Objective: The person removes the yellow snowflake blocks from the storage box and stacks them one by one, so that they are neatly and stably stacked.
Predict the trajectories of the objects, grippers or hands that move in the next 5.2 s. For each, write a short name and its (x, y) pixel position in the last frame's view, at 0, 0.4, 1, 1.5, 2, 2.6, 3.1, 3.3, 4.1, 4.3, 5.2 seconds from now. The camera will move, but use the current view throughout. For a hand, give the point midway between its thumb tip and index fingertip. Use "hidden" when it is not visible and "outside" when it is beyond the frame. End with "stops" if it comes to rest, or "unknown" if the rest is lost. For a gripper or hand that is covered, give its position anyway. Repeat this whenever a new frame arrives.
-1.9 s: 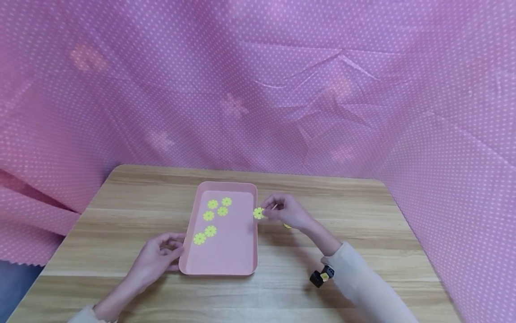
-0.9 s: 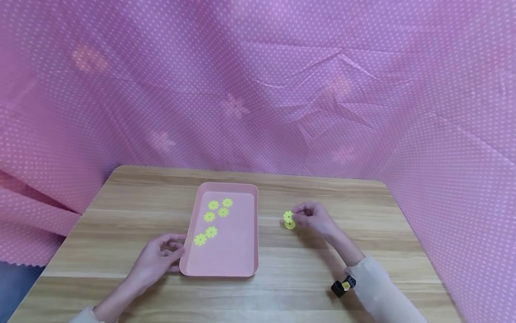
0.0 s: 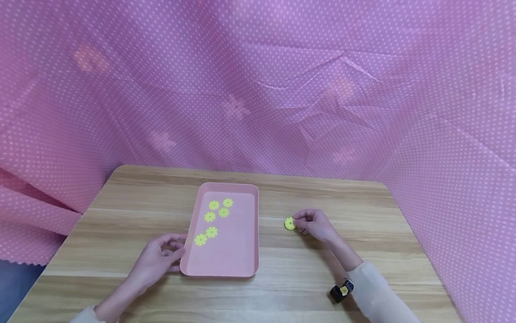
right hand: (290, 221) (290, 220) (288, 222) (289, 224) (283, 216) (254, 210) (231, 222) (226, 226) (211, 230) (210, 230) (206, 236)

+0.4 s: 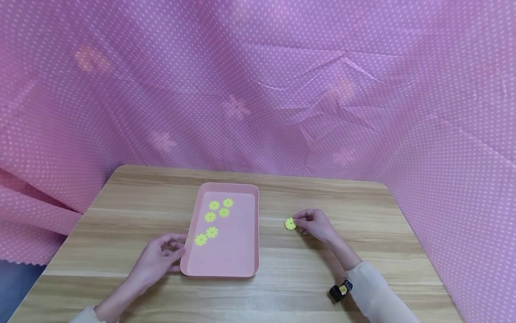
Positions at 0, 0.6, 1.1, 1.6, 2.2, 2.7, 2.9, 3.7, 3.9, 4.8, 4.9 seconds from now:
right hand: (290, 220) (288, 223) (289, 224) (283, 217) (254, 210) (231, 222) (226, 227) (211, 231) (210, 231) (206, 236) (207, 237)

